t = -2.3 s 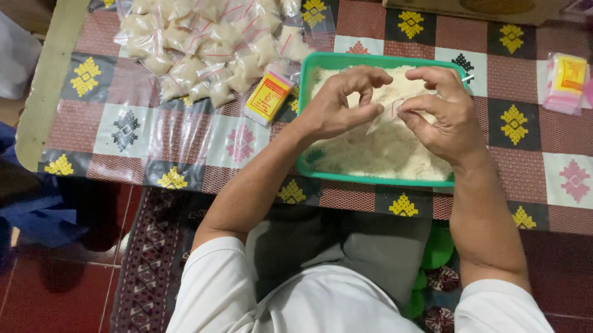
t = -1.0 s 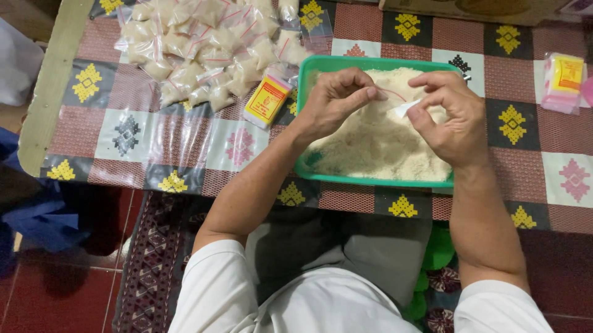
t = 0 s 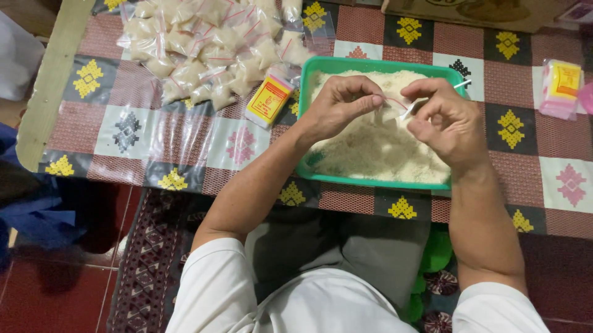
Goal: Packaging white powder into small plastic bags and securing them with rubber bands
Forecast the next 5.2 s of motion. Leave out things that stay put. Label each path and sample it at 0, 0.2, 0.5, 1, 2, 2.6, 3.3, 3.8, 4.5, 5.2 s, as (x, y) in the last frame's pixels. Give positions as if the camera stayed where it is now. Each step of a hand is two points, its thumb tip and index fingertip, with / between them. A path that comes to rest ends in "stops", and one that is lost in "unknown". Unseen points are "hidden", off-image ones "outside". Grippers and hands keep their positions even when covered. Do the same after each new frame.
small zip bag of powder: (390, 111) (387, 105) (387, 103) (396, 115) (392, 112) (388, 116) (391, 119) (391, 118) (308, 89) (242, 67)
left hand: (382, 101)/(387, 103) (376, 94)/(379, 95) (376, 89)/(378, 87) (386, 106)/(387, 104) (385, 104)/(384, 107) (394, 122)/(396, 100) (389, 108)/(393, 110) (384, 107)/(389, 106) (251, 45)/(230, 28) (312, 27)/(311, 30)
right hand: (407, 121)/(417, 127) (406, 106)/(409, 105) (391, 121)/(397, 120) (408, 97)/(416, 93) (408, 100)/(412, 108) (398, 108)/(401, 114) (396, 110)/(399, 111) (403, 106)/(404, 111) (420, 93)/(418, 89) (412, 100)/(409, 98)

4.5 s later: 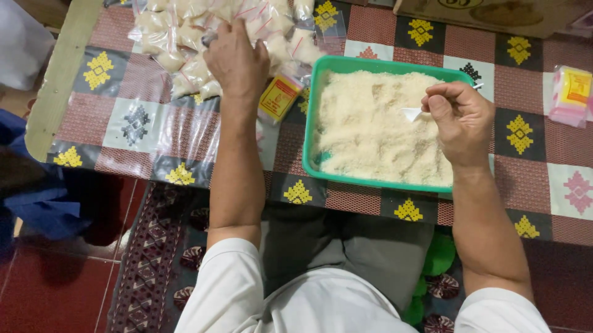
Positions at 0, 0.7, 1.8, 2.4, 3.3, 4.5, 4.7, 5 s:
small zip bag of powder: (320, 88) (253, 63) stops
small clear zip bag with red strip: (332, 33) hidden (401, 107) stops
left hand: (263, 42)/(242, 25) (323, 26)/(322, 30) (393, 102)/(397, 105) (403, 110)/(404, 107) (398, 110)/(400, 105) (399, 114)/(397, 112) stops
right hand: (432, 96)/(430, 92) (424, 103)/(420, 101) (407, 94)/(403, 97) (397, 104)/(404, 96) (407, 101)/(408, 100) (400, 102)/(401, 106) (409, 101)/(403, 108) (404, 103)/(401, 111)

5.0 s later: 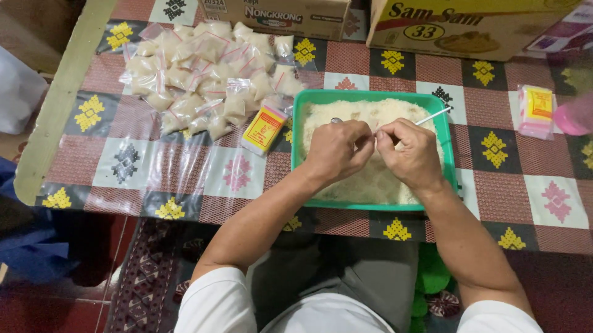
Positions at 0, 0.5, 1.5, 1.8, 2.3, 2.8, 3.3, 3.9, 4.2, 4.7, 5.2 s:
small clear zip bag with red strip: (374, 139) (373, 142) (367, 140) (368, 143) (364, 141) (366, 142) (366, 137) (367, 138) (367, 138) (362, 139) (360, 137)
left hand: (371, 139)/(369, 140) (367, 138)/(364, 139) (361, 133)/(359, 137) (361, 133)/(359, 139) (374, 158)/(379, 122) (373, 155)/(375, 126) (372, 148)/(371, 126) (373, 148)/(373, 130) (373, 149)/(372, 128) (373, 148)/(373, 127) (368, 146)/(370, 125)
right hand: (378, 130)/(376, 137) (378, 131)/(372, 133) (369, 139)/(364, 139) (367, 141)/(367, 139) (369, 147)/(371, 144) (369, 147)/(373, 135) (374, 136)/(373, 131) (378, 134)/(380, 137) (382, 131)/(376, 131) (376, 144)/(373, 133) (397, 126)/(394, 122)

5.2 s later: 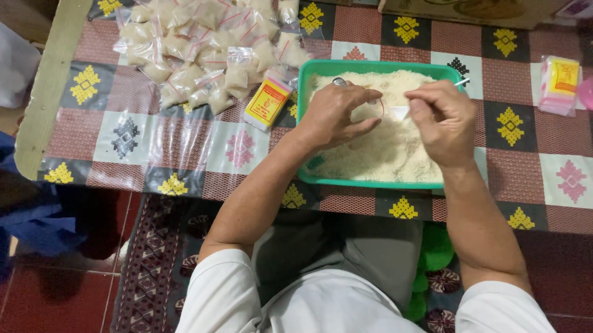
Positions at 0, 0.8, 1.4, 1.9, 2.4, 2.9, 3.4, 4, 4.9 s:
white plastic spoon: (429, 98) (444, 93) (447, 88) (429, 95) (432, 92) (420, 97) (403, 108) (445, 87) (446, 85)
left hand: (379, 120)/(381, 97) (373, 113)/(372, 86) (375, 118)/(370, 99) (377, 120)/(374, 100) (379, 121)/(376, 94) (378, 120)/(372, 100) (372, 120)/(375, 88) (372, 110)/(369, 86) (379, 122)/(375, 99)
right hand: (411, 98)/(407, 94) (453, 78)/(445, 88) (463, 70)/(455, 82) (441, 81)/(432, 90) (447, 77)/(438, 86) (425, 91)/(418, 91) (401, 109)/(397, 104) (453, 79)/(441, 85) (453, 73)/(445, 81)

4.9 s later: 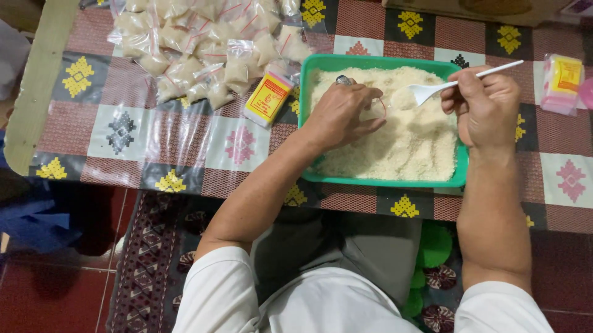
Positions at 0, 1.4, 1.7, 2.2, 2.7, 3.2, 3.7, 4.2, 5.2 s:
small clear zip bag with red strip: (373, 109) (374, 106) (372, 106) (374, 101) (378, 105) (377, 105) (384, 110) (390, 113) (392, 111)
white plastic spoon: (454, 83) (456, 82) (419, 105) (462, 91) (424, 105) (430, 106) stops
left hand: (383, 120)/(380, 97) (383, 118)/(379, 94) (382, 119)/(378, 97) (384, 113)/(383, 76) (385, 119)/(391, 72) (385, 120)/(389, 74) (391, 124)/(394, 73) (386, 107)/(388, 111) (389, 110)/(390, 109)
right hand: (461, 71)/(452, 79) (462, 72)/(451, 79) (414, 104)/(415, 99) (468, 84)/(455, 88) (425, 95)/(422, 100) (459, 71)/(468, 61) (401, 113)/(399, 113) (401, 112)/(401, 108) (404, 104)/(405, 106)

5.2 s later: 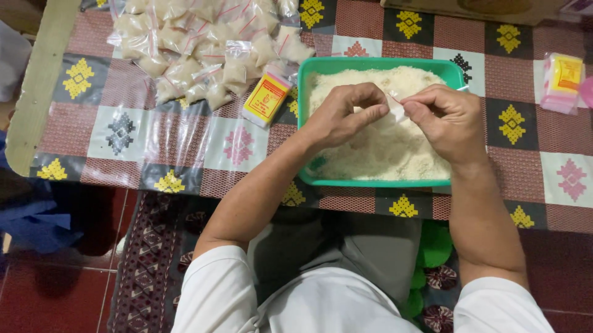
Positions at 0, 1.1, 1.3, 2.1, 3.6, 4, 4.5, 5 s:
small clear zip bag with red strip: (391, 110) (394, 110) (394, 110) (392, 119) (392, 119) (392, 116) (288, 44) hidden
left hand: (387, 108)/(388, 108) (389, 112)/(390, 113) (390, 106)/(391, 103) (390, 108)/(395, 105) (389, 110)/(392, 109) (385, 102)/(388, 105) (268, 29)/(272, 28) (312, 32)/(324, 37)
right hand: (403, 102)/(403, 104) (400, 113)/(405, 113) (400, 106)/(403, 106) (398, 108)/(401, 110) (397, 108)/(399, 110) (401, 104)/(406, 107) (420, 90)/(418, 79) (411, 93)/(411, 83)

